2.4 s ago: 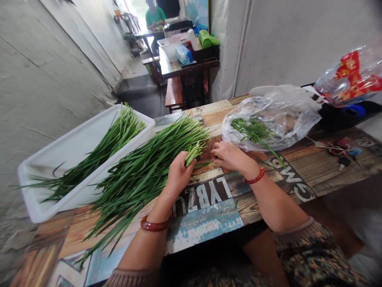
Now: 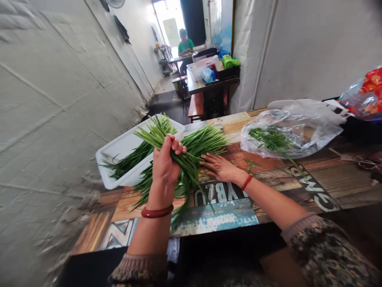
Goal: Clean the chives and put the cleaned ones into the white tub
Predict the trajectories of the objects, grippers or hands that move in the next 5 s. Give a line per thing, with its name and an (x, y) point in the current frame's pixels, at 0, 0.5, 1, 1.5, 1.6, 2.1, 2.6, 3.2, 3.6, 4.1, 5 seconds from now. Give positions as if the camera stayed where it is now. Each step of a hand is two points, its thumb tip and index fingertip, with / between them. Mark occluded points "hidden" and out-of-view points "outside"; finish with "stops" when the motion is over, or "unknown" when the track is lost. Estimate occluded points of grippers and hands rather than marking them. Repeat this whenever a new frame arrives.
bunch of green chives: (178, 158) (185, 183) (184, 172) (155, 179) (154, 182) (173, 182) (177, 176) (174, 172) (188, 180) (184, 186) (184, 204)
left hand: (170, 135)/(173, 140) (159, 144)/(165, 149) (171, 161)/(171, 149) (137, 166)/(140, 173) (136, 172)/(137, 178) (150, 172)/(149, 177) (152, 165)/(150, 172) (155, 162)/(155, 168) (161, 166)/(160, 175) (158, 171)/(157, 179) (153, 178)/(152, 185)
right hand: (206, 174)/(199, 163) (225, 136)/(211, 131) (187, 181)/(184, 173) (202, 188)/(193, 176) (219, 184)/(213, 179) (267, 154)/(258, 154) (243, 168)/(222, 175) (255, 186)/(245, 181) (279, 153)/(269, 143) (262, 159)/(252, 156) (231, 201)/(222, 198)

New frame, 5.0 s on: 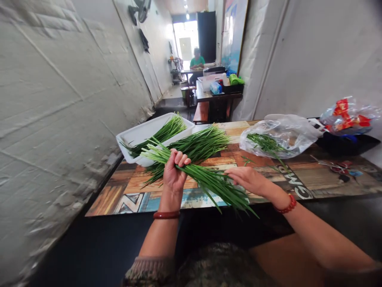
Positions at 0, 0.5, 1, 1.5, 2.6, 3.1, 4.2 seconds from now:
bunch of green chives: (195, 172) (195, 168) (191, 166) (184, 163) (146, 130) (153, 137) (160, 137)
left hand: (175, 150)/(175, 154) (173, 151)/(173, 156) (167, 152)/(167, 156) (163, 145)/(163, 152) (165, 122)/(160, 119) (174, 131)/(173, 127) (210, 168)/(212, 154)
right hand: (231, 176)/(223, 176) (259, 150)/(258, 144) (238, 180)/(226, 175) (250, 171)/(244, 172) (238, 144)/(236, 140) (236, 144)/(234, 140) (245, 139)/(241, 137)

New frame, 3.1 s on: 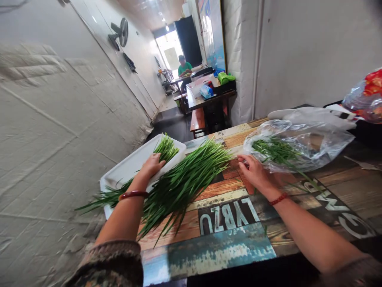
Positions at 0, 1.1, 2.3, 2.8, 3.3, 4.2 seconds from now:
left hand: (163, 159)/(161, 154) (213, 201)/(212, 182) (217, 176)/(221, 175) (236, 194)/(240, 192) (212, 176)/(216, 175) (215, 178)/(218, 179)
right hand: (240, 163)/(235, 157) (249, 155)/(244, 152) (239, 172)/(239, 175) (244, 169)/(241, 166) (239, 180)/(239, 182) (239, 168)/(237, 172)

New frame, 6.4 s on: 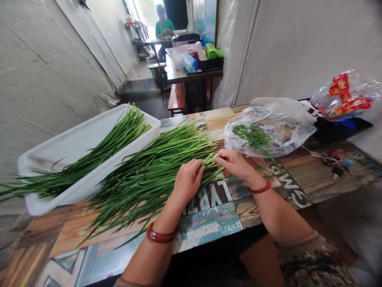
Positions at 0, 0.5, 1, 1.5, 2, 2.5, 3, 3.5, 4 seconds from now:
bunch of green chives: (167, 186) (166, 186) (158, 185) (157, 185) (160, 187) (159, 187) (159, 185) (160, 185) (162, 187)
left hand: (204, 166)/(206, 167) (201, 164)/(198, 172) (187, 156)/(188, 160) (191, 158)/(192, 160) (197, 163)/(197, 162) (193, 159)/(193, 164) (191, 157)/(192, 163) (196, 161)/(195, 165) (202, 166)/(200, 167)
right hand: (214, 159)/(215, 165) (220, 149)/(221, 158) (210, 161)/(209, 160) (207, 160)/(206, 158) (210, 158)/(208, 149) (209, 157)/(208, 153) (206, 156)/(207, 157) (207, 157)/(207, 153) (211, 154)/(208, 151)

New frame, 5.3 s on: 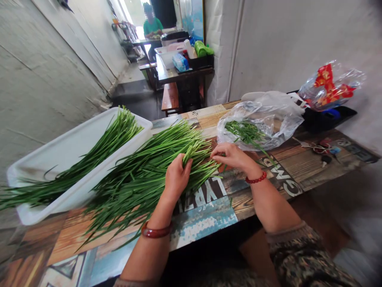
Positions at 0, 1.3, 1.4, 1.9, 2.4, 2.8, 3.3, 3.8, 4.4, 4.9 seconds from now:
left hand: (190, 160)/(189, 163) (197, 162)/(195, 168) (198, 163)/(196, 168) (199, 164)/(198, 166) (196, 163)/(196, 168) (192, 161)/(191, 167) (197, 166)/(198, 167) (195, 164)/(194, 164) (201, 172)/(201, 169) (203, 175)/(202, 168)
right hand: (213, 158)/(212, 160) (215, 165)/(215, 167) (214, 163)/(214, 166) (209, 159)/(210, 161) (214, 154)/(209, 155) (211, 165)/(210, 165) (209, 158)/(208, 161) (212, 157)/(209, 159) (210, 168)/(217, 169) (215, 172)/(217, 169)

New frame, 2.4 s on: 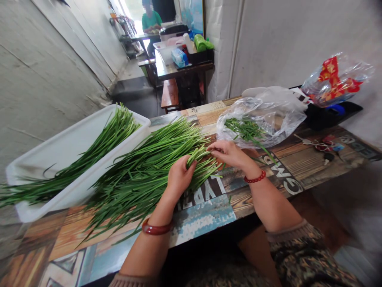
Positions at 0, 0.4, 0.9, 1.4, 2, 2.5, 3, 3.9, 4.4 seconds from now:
bunch of green chives: (159, 187) (157, 187) (157, 188) (156, 187) (158, 188) (159, 188) (160, 188) (154, 181) (104, 215)
left hand: (195, 161)/(194, 166) (191, 159)/(189, 165) (195, 164)/(196, 164) (193, 162)/(193, 162) (199, 170)/(199, 167) (201, 173)/(200, 166) (204, 179)/(200, 165) (176, 160)/(174, 155) outside
right hand: (213, 152)/(208, 153) (210, 163)/(209, 163) (207, 156)/(207, 159) (210, 155)/(207, 157) (209, 166)/(215, 167) (214, 170)/(216, 167) (211, 165)/(212, 165) (179, 173)/(172, 162) (183, 171)/(169, 164)

